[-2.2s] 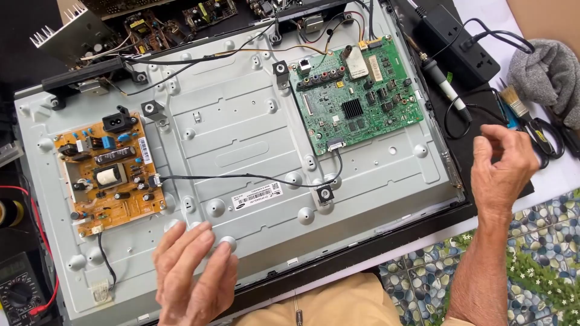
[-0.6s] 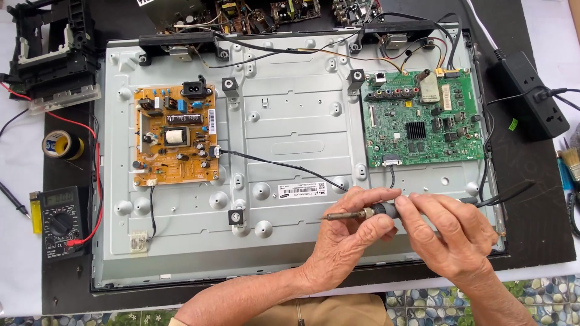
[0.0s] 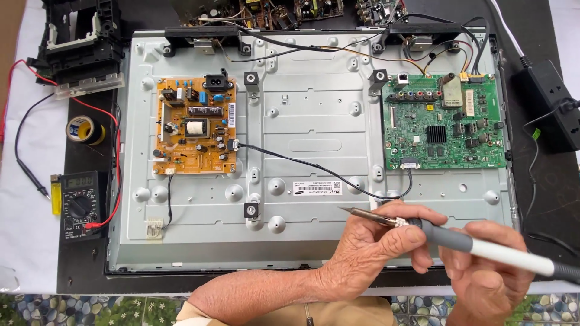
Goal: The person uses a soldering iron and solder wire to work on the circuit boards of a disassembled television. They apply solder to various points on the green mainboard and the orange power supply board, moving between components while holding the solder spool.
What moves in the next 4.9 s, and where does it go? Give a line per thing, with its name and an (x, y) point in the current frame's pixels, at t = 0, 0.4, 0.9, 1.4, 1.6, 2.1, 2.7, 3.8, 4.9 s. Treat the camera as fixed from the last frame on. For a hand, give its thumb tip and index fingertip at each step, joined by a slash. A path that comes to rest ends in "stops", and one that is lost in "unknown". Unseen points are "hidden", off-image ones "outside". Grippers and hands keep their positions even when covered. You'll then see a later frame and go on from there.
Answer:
white and gray soldering iron: (473, 246) (550, 174) (523, 123) (537, 122) (547, 121) (566, 128) (569, 140) (500, 131) (492, 143)
left hand: (420, 232)/(440, 220) (407, 288)/(424, 275) (204, 189)/(192, 171) (225, 137)/(210, 110) (224, 137)/(209, 111) (255, 139)/(241, 109) (361, 209)/(362, 189) (350, 201)/(361, 189) (351, 200)/(362, 187)
right hand: (489, 274)/(473, 224) outside/(555, 230) (547, 146)/(525, 170) (560, 145)/(539, 165) (578, 154)/(541, 164) (578, 133)/(569, 118) (564, 128)/(551, 129) (469, 128)/(462, 130) (454, 146)/(454, 137)

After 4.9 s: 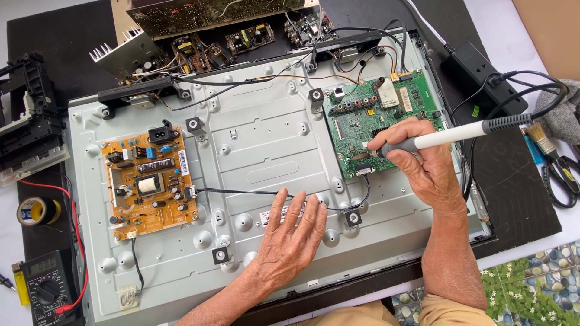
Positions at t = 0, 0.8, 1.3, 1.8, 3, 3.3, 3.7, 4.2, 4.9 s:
white and gray soldering iron: (424, 141) (495, 133) (471, 130) (445, 142) (394, 54) (213, 74) (125, 99) (135, 103) (134, 119)
left hand: (314, 223)/(322, 206) (316, 228)/(324, 209) (316, 231)/(322, 214) (320, 231)/(322, 214) (197, 231)/(181, 214) (104, 212)/(77, 195) (98, 184)/(87, 169) (110, 189)/(107, 193) (110, 191)/(104, 197)
right hand: (392, 151)/(391, 141) (463, 121)/(472, 116) (436, 123)/(445, 115) (408, 123)/(430, 122) (396, 69)/(392, 43) (157, 93)/(153, 63) (93, 124)/(101, 118) (117, 127)/(112, 119) (111, 137)/(110, 127)

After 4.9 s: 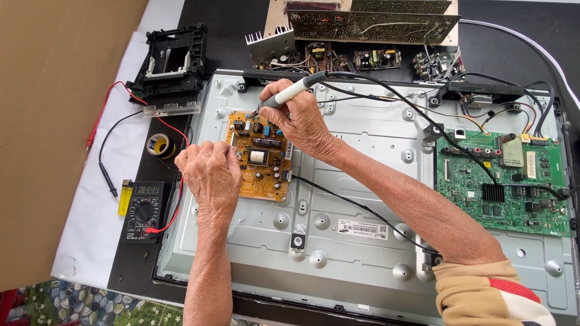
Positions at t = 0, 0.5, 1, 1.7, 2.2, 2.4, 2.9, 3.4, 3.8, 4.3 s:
white and gray soldering iron: (282, 97) (283, 99) (286, 93) (354, 50) (340, 66) (340, 67) (344, 71) stops
black electrical tape roll: (159, 145) (159, 145) (159, 145) (159, 145) (159, 145) (159, 145) (161, 145) (141, 138) (155, 136) (159, 140)
left hand: (233, 148)/(227, 152) (233, 148)/(228, 152) (233, 147)/(230, 146) (120, 149)/(115, 134) (126, 194)/(115, 193) (102, 178)/(104, 179) (165, 152)/(163, 131) (150, 140)/(132, 125) (167, 138)/(156, 136) (166, 166)/(165, 142)
right hand: (260, 105)/(262, 97) (262, 107)/(264, 99) (264, 101)/(267, 93) (321, 53)/(322, 54) (308, 70)/(310, 69) (309, 73)/(311, 72) (313, 76)/(315, 77) stops

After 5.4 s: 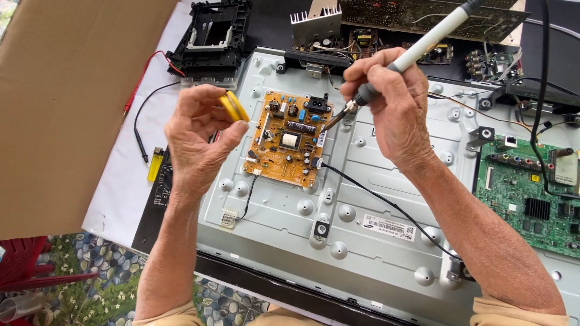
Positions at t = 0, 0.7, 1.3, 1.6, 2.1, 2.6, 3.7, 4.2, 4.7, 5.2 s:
white and gray soldering iron: (399, 65) (379, 90) (381, 98) (377, 97) (379, 88) (374, 74) (367, 74) (375, 83) (364, 94) (358, 101)
yellow solder wire spool: (235, 108) (316, 81) (313, 75) (306, 79) (314, 105) (289, 99) (292, 98) (297, 106) (299, 114) (298, 114)
left hand: (244, 121)/(223, 93) (324, 94)/(296, 75) (320, 84)/(292, 67) (316, 88)/(291, 59) (311, 108)/(306, 80) (283, 99)/(283, 77) (288, 94)/(294, 78) (293, 103)/(300, 88) (295, 113)/(302, 99) (293, 113)/(300, 100)
right hand: (372, 70)/(368, 72) (327, 117)/(340, 94) (331, 114)/(339, 107) (328, 113)/(337, 104) (328, 101)/(335, 97) (329, 78)/(333, 82) (334, 87)/(340, 76) (339, 95)/(348, 83) (330, 106)/(340, 96) (325, 110)/(334, 100)

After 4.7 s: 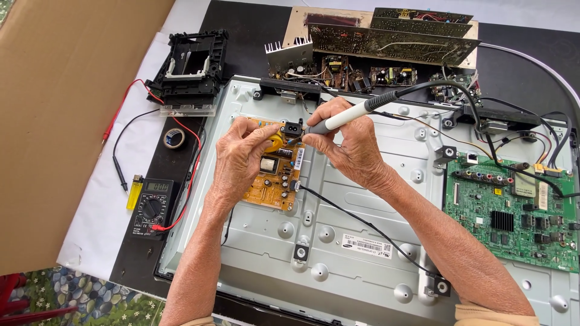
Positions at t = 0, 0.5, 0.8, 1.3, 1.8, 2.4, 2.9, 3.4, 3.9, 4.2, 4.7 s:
white and gray soldering iron: (333, 122) (328, 129) (327, 132) (323, 139) (320, 144) (318, 154) (326, 169) stops
right hand: (303, 133)/(311, 124) (298, 137)/(306, 128) (298, 138)/(304, 129) (296, 144)/(302, 135) (294, 150)/(300, 139) (293, 154)/(294, 149) (306, 164)/(299, 159) (313, 166)/(308, 160) stops

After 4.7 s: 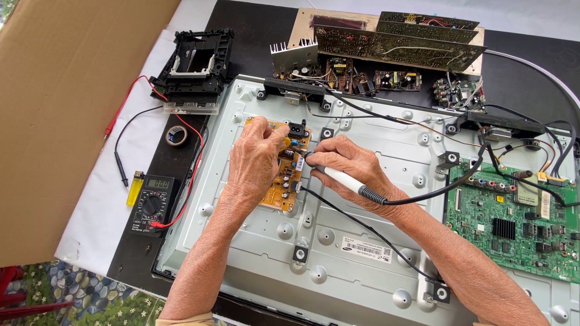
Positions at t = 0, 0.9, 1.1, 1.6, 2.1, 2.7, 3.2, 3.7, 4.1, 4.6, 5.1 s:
white and gray soldering iron: (333, 173) (334, 170) (335, 169) (337, 168) (336, 167) (335, 170) (336, 168) (345, 163) (343, 163) (345, 160) (345, 159)
right hand: (313, 169)/(309, 163) (312, 168)/(308, 159) (313, 166)/(310, 158) (314, 165)/(312, 157) (312, 164)/(312, 156) (310, 165)/(311, 157) (311, 164)/(312, 156) (321, 159)/(322, 155) (319, 158)/(320, 154) (319, 156)/(320, 151) (322, 154)/(324, 148)

